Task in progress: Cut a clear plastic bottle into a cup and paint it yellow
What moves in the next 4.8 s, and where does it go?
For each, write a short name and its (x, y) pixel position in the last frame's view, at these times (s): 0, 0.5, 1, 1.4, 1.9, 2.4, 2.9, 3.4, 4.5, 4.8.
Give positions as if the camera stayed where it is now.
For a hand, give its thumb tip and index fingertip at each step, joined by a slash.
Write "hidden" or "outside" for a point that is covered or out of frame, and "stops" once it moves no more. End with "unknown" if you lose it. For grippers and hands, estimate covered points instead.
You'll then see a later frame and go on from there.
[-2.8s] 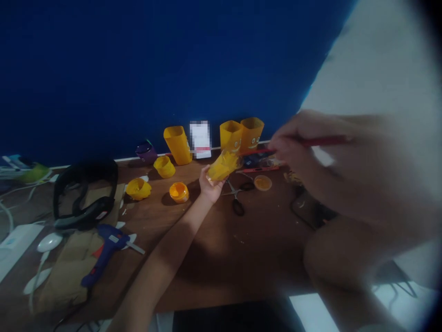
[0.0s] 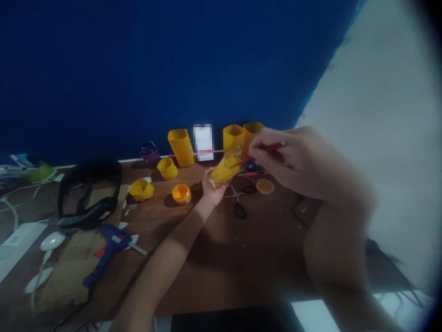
red paintbrush: (256, 154) (282, 153) (281, 149) (247, 158) (256, 166) (270, 149) (233, 160) (253, 159) (250, 152) (265, 146)
right hand: (256, 152)/(255, 158) (281, 147)/(277, 157) (281, 143)/(278, 154) (245, 155)/(245, 161) (254, 159)/(260, 175) (265, 148)/(262, 160) (230, 155)/(239, 169) (251, 156)/(253, 169) (249, 150)/(247, 159) (265, 147)/(260, 157)

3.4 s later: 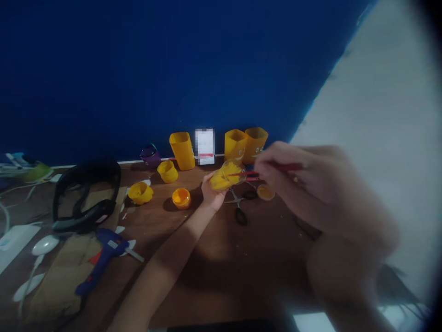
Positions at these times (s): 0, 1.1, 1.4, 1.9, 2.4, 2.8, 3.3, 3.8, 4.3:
red paintbrush: (263, 171) (258, 162) (276, 157) (259, 161) (259, 160) (259, 159) (283, 169) (318, 153) (273, 154)
right hand: (262, 167)/(263, 180) (258, 159)/(254, 168) (277, 159)/(270, 168) (262, 160)/(259, 170) unknown

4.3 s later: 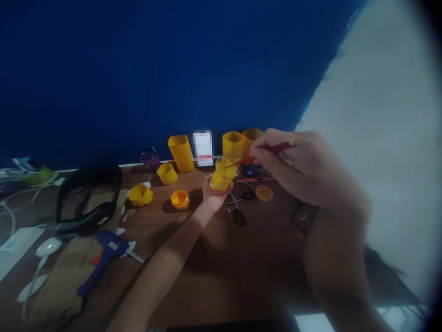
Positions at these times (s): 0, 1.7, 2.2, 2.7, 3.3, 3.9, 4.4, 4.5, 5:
red paintbrush: (259, 154) (282, 171) (264, 164) (273, 168) (270, 174) (251, 170) (256, 175) (249, 168) (278, 175)
right hand: (258, 152)/(255, 161) (290, 175)/(276, 188) (262, 163)/(264, 177) (275, 166)/(282, 187) (268, 170)/(281, 195) (249, 170)/(253, 186) (257, 175)/(264, 193) (248, 166)/(253, 182) (276, 171)/(282, 192)

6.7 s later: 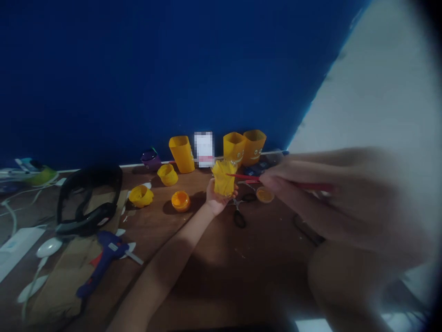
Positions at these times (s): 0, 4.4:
clear plastic cup partly painted yellow: (224, 178) (231, 186)
left hand: (216, 179)/(229, 176) (224, 179)/(239, 188)

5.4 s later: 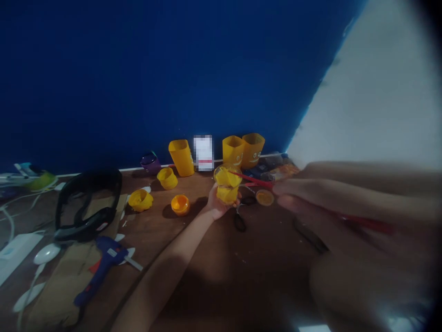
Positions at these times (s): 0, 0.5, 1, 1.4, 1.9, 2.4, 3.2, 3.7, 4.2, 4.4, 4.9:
red paintbrush: (297, 196) (260, 185) (303, 198) (269, 187) (267, 187) (264, 186) (268, 187) (270, 187) (238, 182) (231, 181) (250, 182)
left hand: (220, 181)/(233, 185) (222, 183)/(236, 189) (218, 182)/(232, 184) (222, 183)/(237, 189) (222, 182)/(236, 188) (221, 182)/(235, 187) (211, 178)/(228, 181) (213, 176)/(227, 173) (213, 176)/(223, 176) stops
right hand: (288, 203)/(289, 217) (262, 187)/(272, 206) (304, 182)/(295, 209) (271, 188)/(281, 205) unknown

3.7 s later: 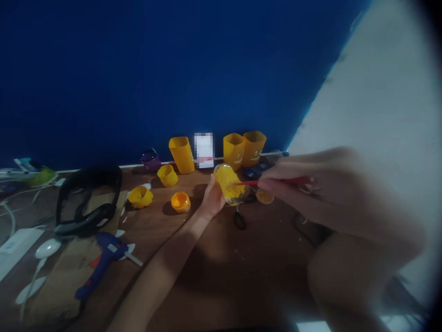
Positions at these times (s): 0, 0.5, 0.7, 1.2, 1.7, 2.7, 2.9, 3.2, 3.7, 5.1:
red paintbrush: (269, 183) (238, 178) (231, 177) (249, 178) (233, 177) (237, 178) (249, 180) (241, 178) (256, 184) (238, 180)

